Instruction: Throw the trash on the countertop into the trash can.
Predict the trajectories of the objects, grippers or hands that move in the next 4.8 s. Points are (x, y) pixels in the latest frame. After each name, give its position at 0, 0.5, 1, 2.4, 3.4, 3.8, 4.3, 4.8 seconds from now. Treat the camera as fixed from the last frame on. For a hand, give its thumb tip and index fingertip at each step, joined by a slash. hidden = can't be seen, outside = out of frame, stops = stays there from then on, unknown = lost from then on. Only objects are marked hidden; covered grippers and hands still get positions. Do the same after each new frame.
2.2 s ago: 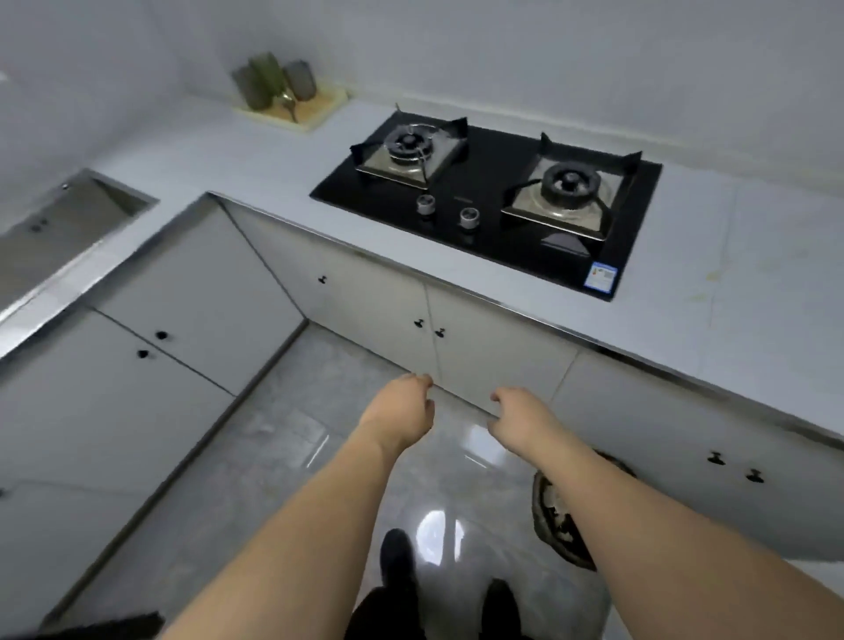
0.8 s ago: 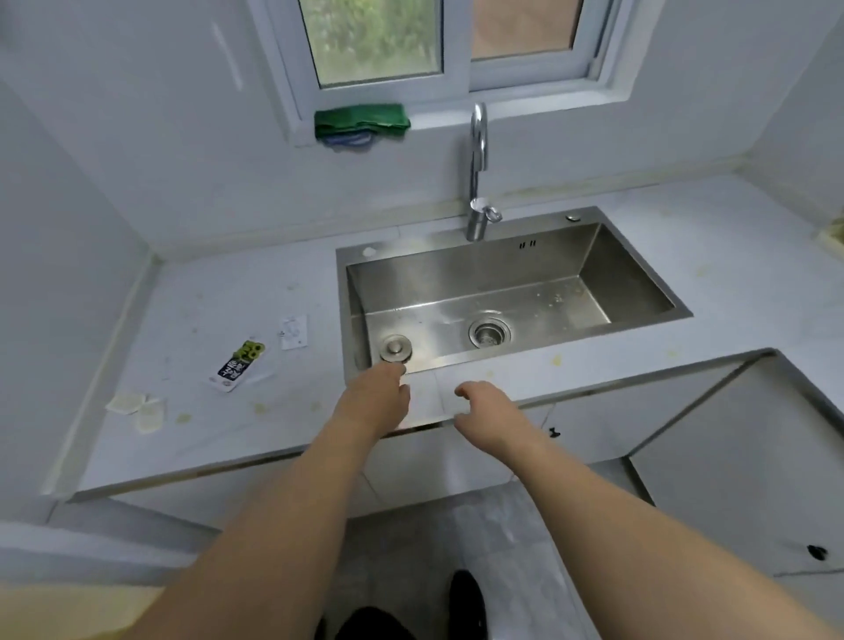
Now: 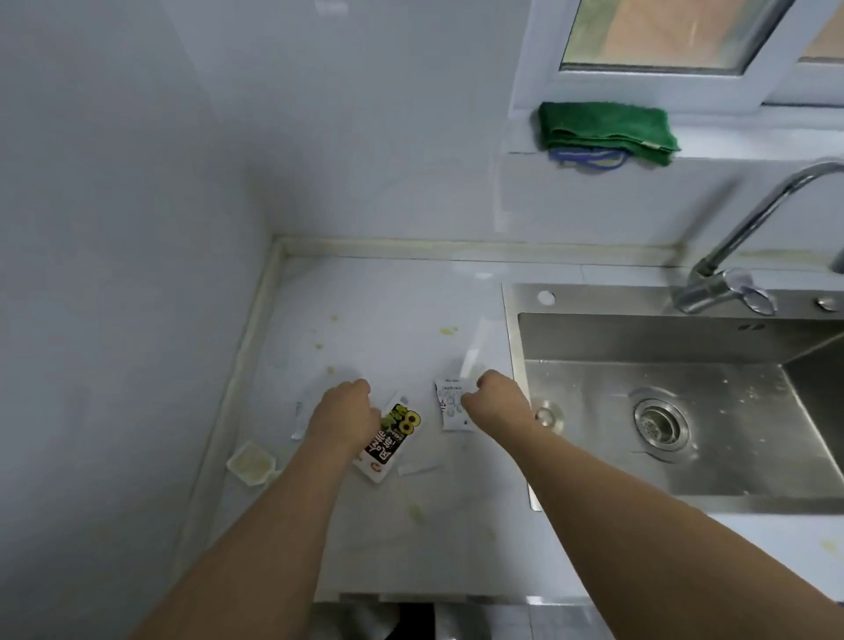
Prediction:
black and yellow snack wrapper: (389, 438) (399, 421) (402, 431) (316, 409) (320, 409) (326, 406) (345, 413) (340, 436)
white printed sachet: (455, 404) (445, 402) (447, 384) (383, 417) (400, 434) (405, 439) (427, 446) (415, 478)
small white wrapper strip: (299, 420) (299, 420) (299, 420) hidden (306, 395) (321, 393) (341, 396) (306, 414)
left hand: (372, 406)/(361, 395) (394, 423)/(371, 403) (393, 417)/(373, 406) (296, 425)/(289, 417) (307, 423)/(296, 419) (311, 419)/(307, 417) (330, 418)/(328, 425) (324, 440)/(318, 450)
right hand: (475, 398)/(479, 395) (453, 396)/(469, 389) (464, 383)/(457, 381) (399, 401)/(401, 410) (413, 417)/(415, 424) (418, 421)/(421, 429) (435, 431)/(441, 440) (421, 459)/(410, 448)

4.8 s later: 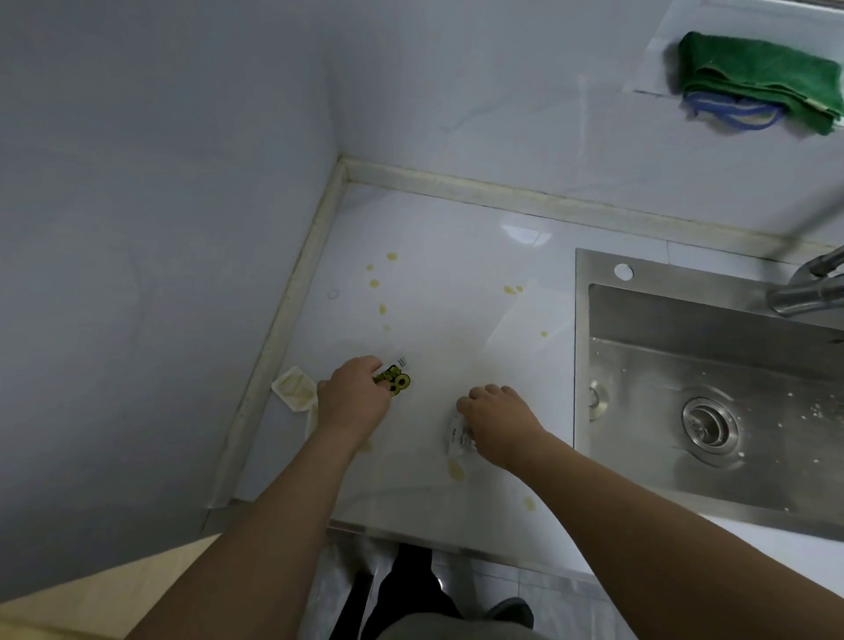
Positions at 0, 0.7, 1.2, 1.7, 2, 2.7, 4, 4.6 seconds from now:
black and yellow snack wrapper: (393, 379) (330, 372) (352, 375) (351, 375) (347, 359) (482, 330) outside outside
white printed sachet: (460, 434) (456, 425) (409, 416) (336, 434) (329, 432) (549, 381) outside hidden
small white wrapper strip: (358, 351) (305, 366) hidden hidden hidden hidden hidden hidden
small white plastic tray: (295, 389) (278, 388) (264, 387) hidden hidden hidden hidden hidden
small white plastic tray: (311, 422) (311, 422) (311, 422) (310, 413) (373, 410) (563, 400) hidden hidden
left hand: (377, 380)/(373, 390) (311, 391)/(301, 378) (320, 368)/(323, 357) (309, 361)/(313, 360) (299, 344)/(304, 343) (473, 324)/(478, 325) unknown
right hand: (473, 417)/(461, 404) (464, 421)/(463, 420) (411, 406)/(417, 413) (335, 416)/(329, 408) (324, 413)/(315, 400) (588, 382)/(592, 399) unknown

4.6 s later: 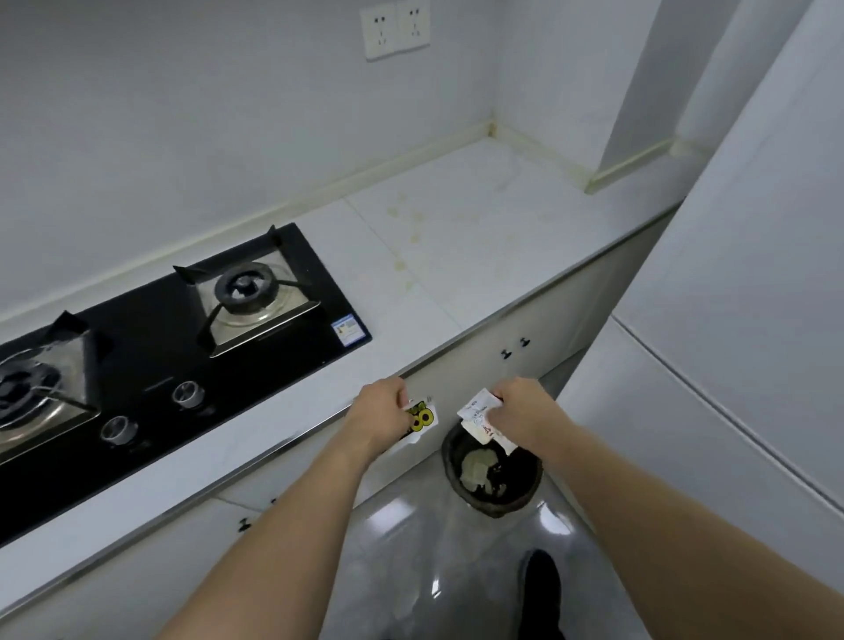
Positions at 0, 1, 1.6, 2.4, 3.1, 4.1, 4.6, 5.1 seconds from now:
black and yellow snack wrapper: (418, 417) (484, 462) (505, 469) stops
white printed sachet: (479, 412) (509, 459) (497, 479) stops
left hand: (398, 416)/(399, 410) (489, 435)/(490, 433) (491, 415)/(489, 418) outside outside unknown
right hand: (501, 409)/(502, 416) (524, 435)/(522, 436) (522, 426)/(521, 419) (419, 572)/(390, 547) outside unknown

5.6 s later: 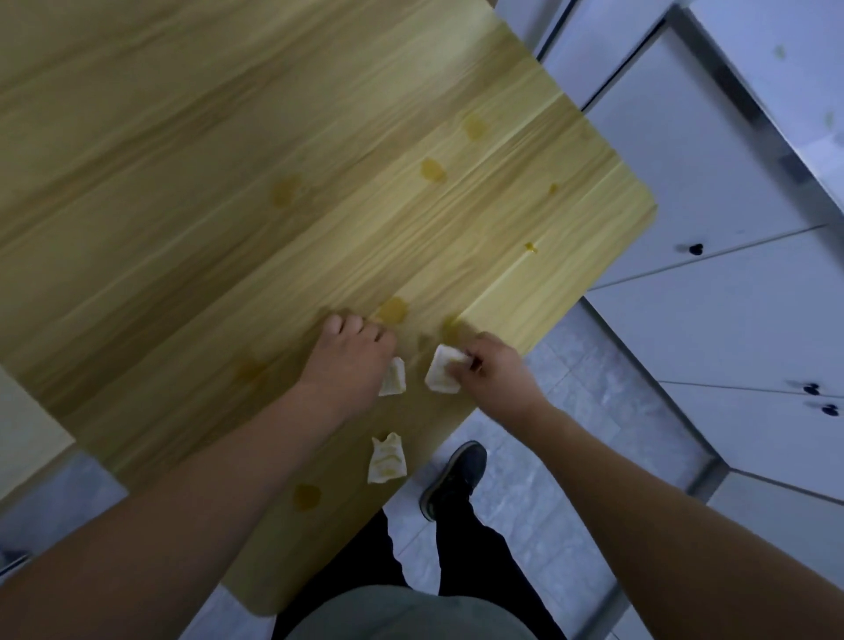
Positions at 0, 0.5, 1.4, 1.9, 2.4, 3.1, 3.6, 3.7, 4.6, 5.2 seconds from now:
small white plastic tray: (446, 369) (381, 461) (591, 474) outside outside outside outside outside outside hidden
small white plastic tray: (380, 326) (386, 365) (565, 406) outside outside outside outside outside outside hidden
small white plastic tray: (392, 377) (387, 372) (562, 409) outside outside outside outside outside outside hidden
crumpled white plastic tray: (386, 459) (371, 477) (576, 483) outside outside outside outside outside outside hidden
left hand: (379, 363)/(387, 342) (374, 362)/(369, 354) (562, 410)/(565, 397) outside outside outside outside outside outside outside
right hand: (451, 364)/(459, 369) (388, 454)/(379, 433) (606, 486)/(601, 475) outside outside outside outside outside outside outside

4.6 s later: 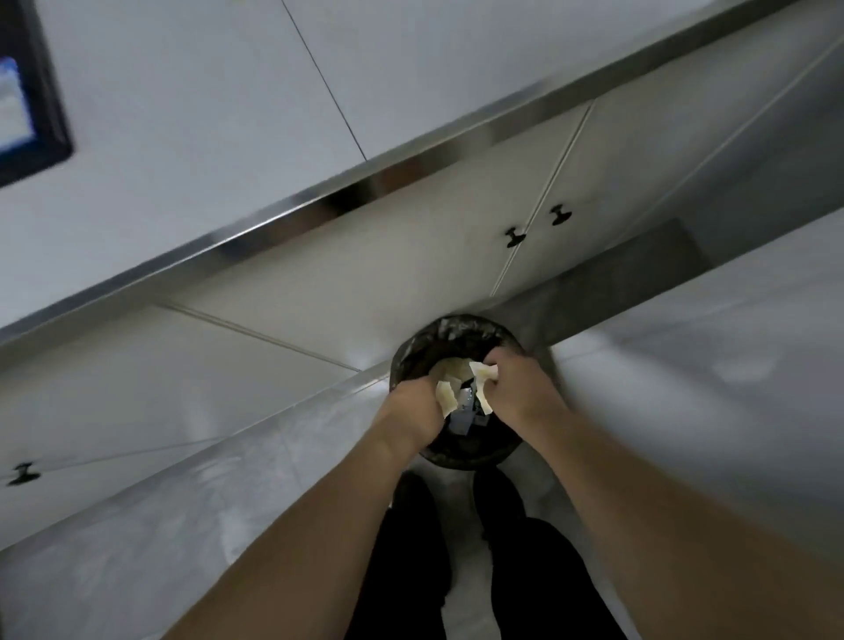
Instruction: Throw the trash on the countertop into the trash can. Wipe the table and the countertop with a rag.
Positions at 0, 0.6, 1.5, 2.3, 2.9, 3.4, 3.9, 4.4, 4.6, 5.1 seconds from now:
left hand: (435, 400)/(434, 393) (385, 419)/(383, 394) unknown
right hand: (494, 378)/(485, 363) (499, 441)/(499, 387) unknown

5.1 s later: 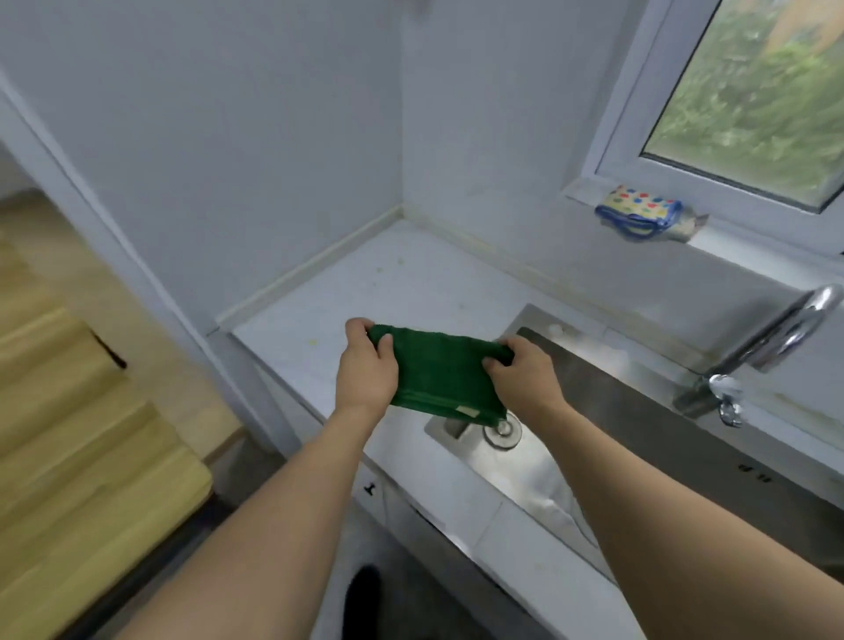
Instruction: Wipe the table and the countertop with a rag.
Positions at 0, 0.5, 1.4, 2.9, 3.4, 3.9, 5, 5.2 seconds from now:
folded green rag: (442, 373) (198, 473) (44, 459) (59, 412) (61, 409) (65, 420) (115, 494) (120, 512)
left hand: (382, 332)/(375, 328) (118, 440)/(122, 439) outside/(8, 416) outside outside outside (17, 493)/(17, 460) (19, 546)/(35, 496)
right hand: (491, 356)/(487, 348) (245, 443)/(249, 438) (68, 449)/(71, 441) (37, 399)/(49, 375) (33, 407)/(42, 382) (39, 420)/(47, 392) (82, 496)/(99, 459) (84, 512)/(105, 473)

